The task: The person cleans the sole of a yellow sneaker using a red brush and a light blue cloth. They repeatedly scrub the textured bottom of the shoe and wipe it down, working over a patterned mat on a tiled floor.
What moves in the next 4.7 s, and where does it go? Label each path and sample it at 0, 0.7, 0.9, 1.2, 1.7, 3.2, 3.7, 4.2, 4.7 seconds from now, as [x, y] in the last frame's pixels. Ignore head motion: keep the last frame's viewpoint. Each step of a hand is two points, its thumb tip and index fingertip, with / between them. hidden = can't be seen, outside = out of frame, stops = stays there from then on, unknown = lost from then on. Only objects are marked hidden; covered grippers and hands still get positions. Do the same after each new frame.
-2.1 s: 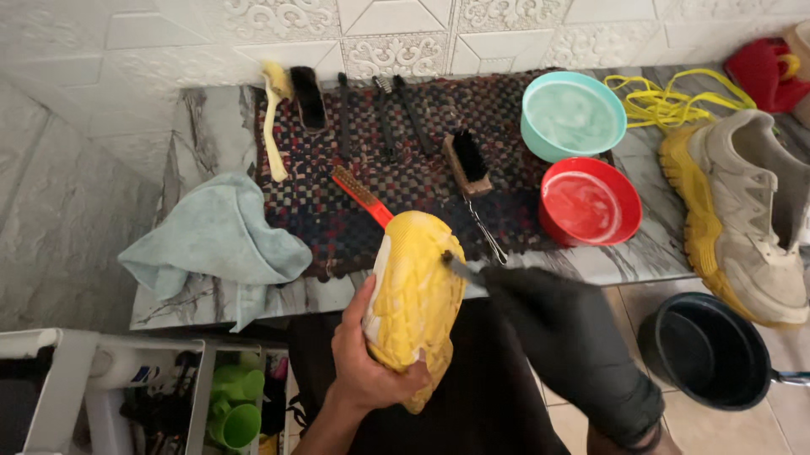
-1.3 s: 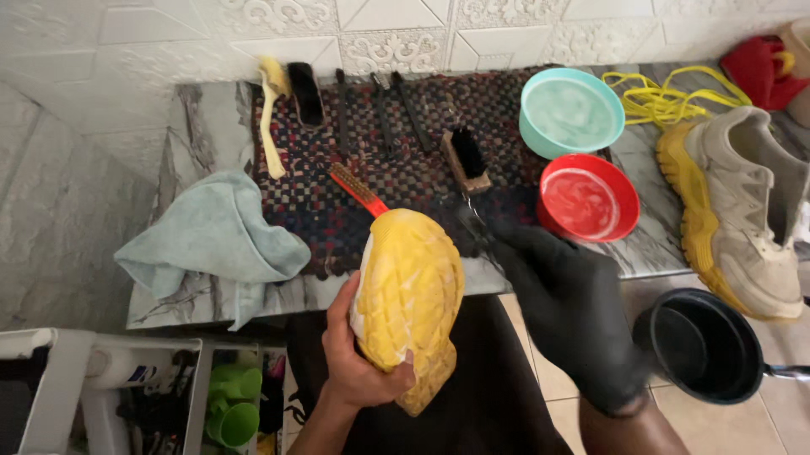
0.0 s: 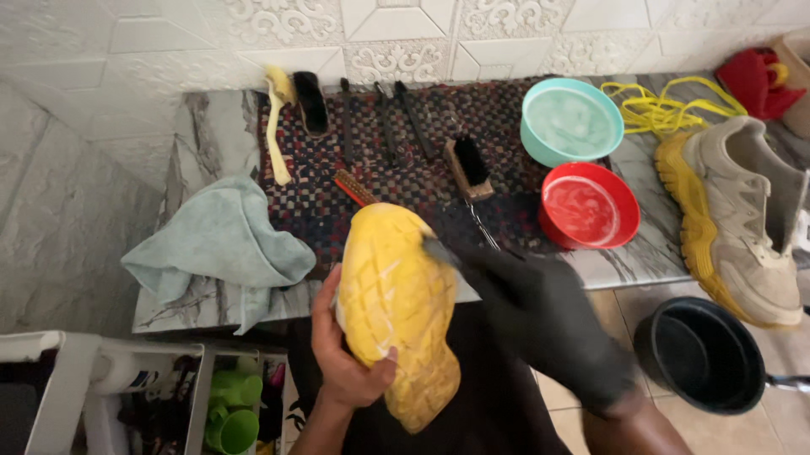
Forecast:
sneaker with yellow sole: [400, 313] [424, 337] [427, 339] [421, 335] [420, 331] [353, 338] [323, 327] [389, 307] [402, 318]
thin black detailing brush: [461, 263] [493, 136] [484, 127] [497, 114] [474, 189] hidden hidden hidden hidden
light blue cloth: [220, 246] [220, 246] [220, 246] [220, 246] [220, 246] [220, 246] [318, 162] [419, 156] [441, 173]
left hand: [392, 354]/[339, 280] [397, 379]/[373, 283] [397, 378]/[378, 282] [396, 369]/[375, 276] [398, 359]/[379, 270] [344, 380]/[274, 325] [316, 371]/[248, 307] [387, 341]/[329, 266] [399, 339]/[346, 251]
right hand: [472, 281]/[456, 250] [446, 216]/[466, 220] [449, 199]/[469, 206] [464, 197]/[463, 197] [445, 243]/[468, 245] [373, 216]/[371, 193] [349, 192]/[363, 128] [412, 192]/[429, 146] [451, 199]/[440, 153]

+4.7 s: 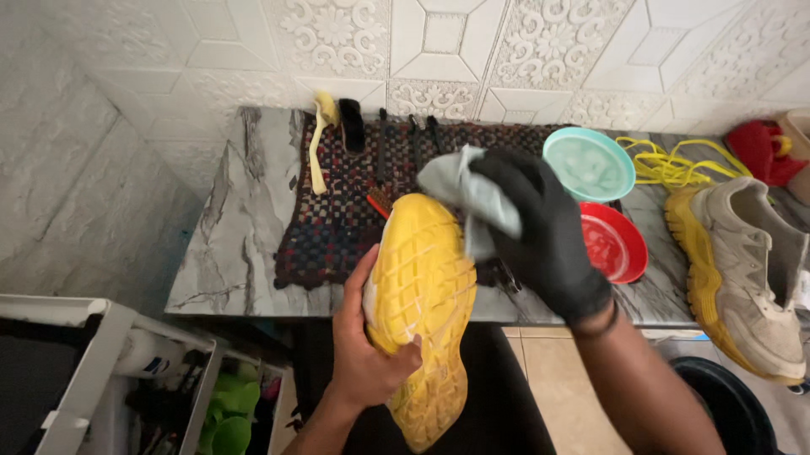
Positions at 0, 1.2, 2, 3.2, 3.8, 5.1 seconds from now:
sneaker with yellow sole: [423, 316] [405, 323] [405, 323] [369, 333] [363, 341] [334, 309]
light blue cloth: [468, 192] [419, 239] [419, 238] [370, 237] [366, 219] [301, 205]
left hand: [419, 334]/[377, 251] [395, 312]/[363, 242] [396, 309]/[363, 241] [315, 283]/[327, 238] [329, 287]/[331, 247] [313, 324]/[276, 258]
right hand: [477, 215]/[471, 173] [431, 288]/[411, 268] [434, 285]/[412, 259] [361, 311]/[325, 271] [364, 296]/[330, 268] [435, 217]/[440, 211]

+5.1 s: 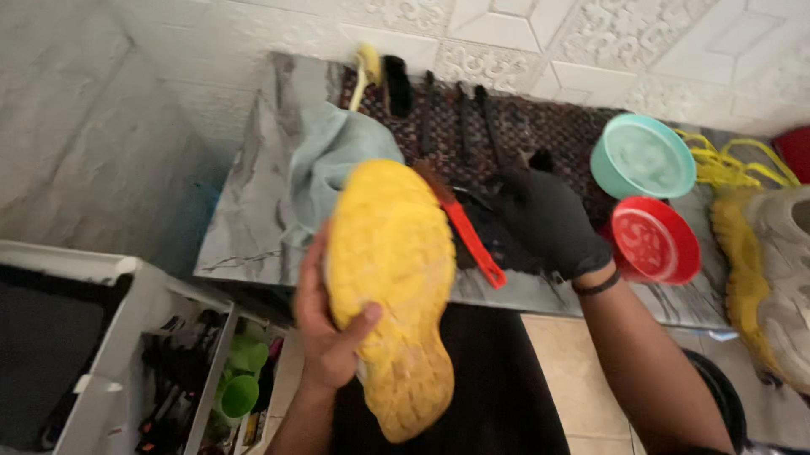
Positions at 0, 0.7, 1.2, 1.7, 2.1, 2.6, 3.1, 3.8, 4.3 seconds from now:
sneaker with yellow sole: [392, 297] [425, 288] [467, 293] [503, 306] [486, 299] [481, 299] [488, 303] [468, 300] [470, 304]
thin black detailing brush: [483, 205] [666, 144] [687, 220] [596, 284] [557, 268] [564, 269] [531, 279] [559, 246] [525, 275]
left hand: [374, 312]/[328, 235] [414, 291]/[363, 221] [458, 291]/[410, 223] [502, 317]/[447, 236] [492, 317]/[436, 236] [480, 308]/[429, 231] [480, 311]/[428, 234] [464, 312]/[413, 235] [456, 316]/[408, 242]
right hand: [488, 202]/[492, 196] [683, 168]/[674, 161] [715, 255]/[709, 227] [613, 280]/[616, 293] [564, 275]/[571, 281] [558, 273]/[559, 268] [552, 274]/[548, 265] [565, 251]/[557, 248] [538, 273]/[541, 260]

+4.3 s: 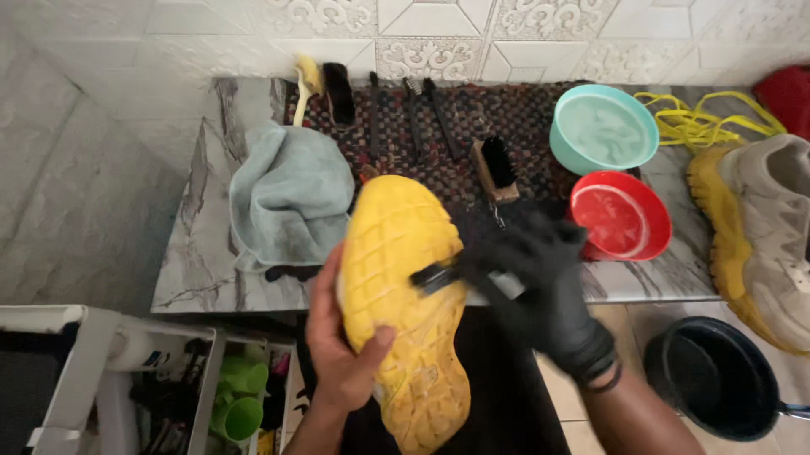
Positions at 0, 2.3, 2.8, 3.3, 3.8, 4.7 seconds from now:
sneaker with yellow sole: [408, 311] [407, 330] [378, 329] [247, 334] [278, 328] [394, 347]
thin black detailing brush: [471, 272] [501, 193] [506, 148] hidden hidden hidden
light blue cloth: [290, 198] [290, 198] [290, 198] [290, 198] [372, 154] [403, 242]
left hand: [388, 327]/[342, 255] [379, 334]/[356, 255] [345, 335]/[321, 259] [207, 361]/[147, 319] [245, 350]/[180, 290] [392, 316]/[349, 239]
right hand: [479, 269]/[479, 256] [464, 235]/[472, 246] [467, 169]/[472, 183] [341, 210]/[341, 158] [405, 177]/[433, 119] [415, 325]/[407, 283]

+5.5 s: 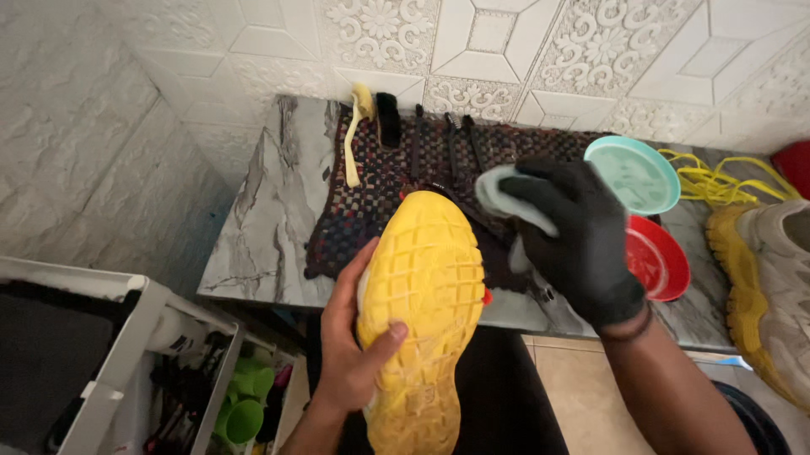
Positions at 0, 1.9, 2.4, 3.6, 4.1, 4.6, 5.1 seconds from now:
sneaker with yellow sole: [419, 322] [406, 325] [405, 329] [392, 323] [377, 333] [313, 335] [387, 285]
light blue cloth: [516, 209] [454, 262] [478, 277] [400, 275] [415, 213] [280, 166] [293, 226]
red-handled brush: [486, 296] [486, 296] [486, 296] [486, 296] [486, 296] [464, 270] [449, 251]
left hand: [401, 326]/[375, 254] [413, 318]/[379, 248] [412, 311]/[379, 244] [395, 329]/[351, 252] [357, 352]/[318, 280] [284, 379]/[208, 316] [355, 263]/[308, 209]
right hand: [510, 257]/[486, 208] [464, 278]/[424, 255] [459, 315]/[422, 273] [420, 340]/[390, 310] [444, 248]/[414, 240] [308, 186]/[301, 146] [442, 251]/[457, 248]

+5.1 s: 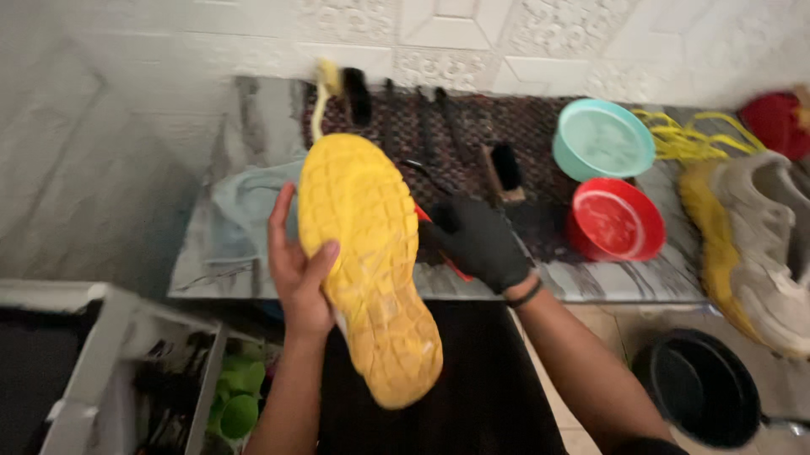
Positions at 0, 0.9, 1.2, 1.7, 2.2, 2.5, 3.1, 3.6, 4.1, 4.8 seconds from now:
sneaker with yellow sole: [368, 268] [396, 267] [396, 268] [399, 263] [397, 263] [397, 266] [400, 267] stops
red-handled brush: [430, 227] [628, 163] [642, 157] [631, 234] [628, 231] [625, 232] [648, 210] [490, 165] [442, 158] [416, 187]
left hand: [333, 248]/[278, 195] [345, 226]/[341, 175] [347, 234]/[336, 183] [354, 230]/[348, 181] [352, 232]/[345, 182] [352, 231]/[347, 182] [357, 239]/[346, 189] [365, 225]/[360, 181] [367, 230]/[359, 183] [376, 229]/[362, 178]
right hand: [424, 228]/[438, 224] [632, 187]/[648, 177] [654, 192]/[662, 174] [662, 270]/[663, 246] [659, 268]/[661, 246] [655, 266]/[657, 245] [675, 244]/[673, 226] [464, 176]/[486, 179] [411, 173]/[438, 167] [387, 200]/[411, 191]

